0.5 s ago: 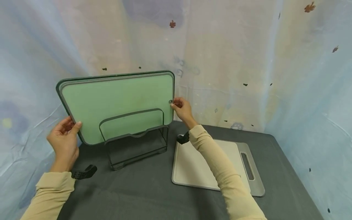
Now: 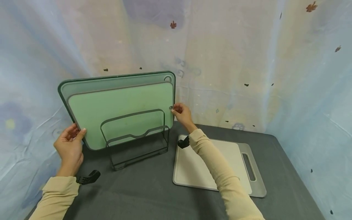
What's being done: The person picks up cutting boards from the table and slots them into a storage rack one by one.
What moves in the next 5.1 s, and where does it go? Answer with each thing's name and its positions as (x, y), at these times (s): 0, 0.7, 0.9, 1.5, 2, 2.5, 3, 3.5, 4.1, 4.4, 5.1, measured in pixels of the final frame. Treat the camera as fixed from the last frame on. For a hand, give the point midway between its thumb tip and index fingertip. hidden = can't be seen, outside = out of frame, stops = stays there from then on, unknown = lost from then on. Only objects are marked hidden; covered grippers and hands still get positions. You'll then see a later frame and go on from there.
left hand: (77, 125) (80, 127) (80, 128) (80, 129) (77, 130) (83, 125) (100, 121) (124, 121) (148, 125) (155, 129) (168, 138)
right hand: (169, 108) (170, 113) (170, 113) (169, 113) (171, 112) (174, 112) (182, 112) (195, 116) (215, 120) (224, 125) (242, 136)

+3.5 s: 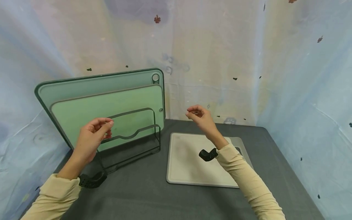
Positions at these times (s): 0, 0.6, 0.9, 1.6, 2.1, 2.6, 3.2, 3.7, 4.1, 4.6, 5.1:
left hand: (110, 122) (137, 125) (144, 128) (158, 137) (162, 140) (162, 144) (164, 149) (168, 152) (169, 155) (168, 158) (167, 159)
right hand: (185, 113) (205, 116) (214, 120) (232, 130) (239, 141) (246, 146) (250, 152) (251, 157) (250, 160) (248, 163) (248, 166)

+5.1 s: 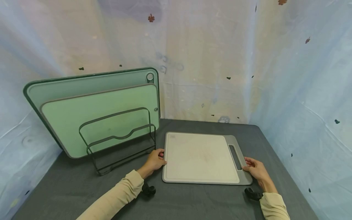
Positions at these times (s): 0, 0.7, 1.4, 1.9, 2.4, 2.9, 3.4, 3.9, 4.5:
beige cutting board with gray handle: (205, 158) (206, 158) (206, 157) (204, 159) (204, 159) (204, 157) (204, 153) (204, 149) (203, 142)
left hand: (163, 158) (163, 158) (163, 155) (163, 155) (163, 154) (162, 152) (160, 148) (159, 144) (154, 138)
right hand: (242, 164) (243, 164) (243, 164) (242, 165) (243, 166) (244, 164) (245, 158) (246, 155) (247, 147)

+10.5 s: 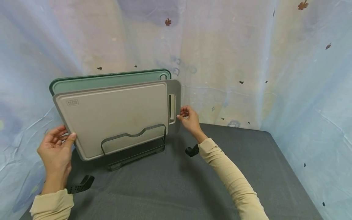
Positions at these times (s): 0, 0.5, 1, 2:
beige cutting board with gray handle: (123, 119) (123, 124) stops
left hand: (67, 130) (70, 136) (70, 138) (65, 132)
right hand: (176, 114) (175, 117) (175, 119) (181, 120)

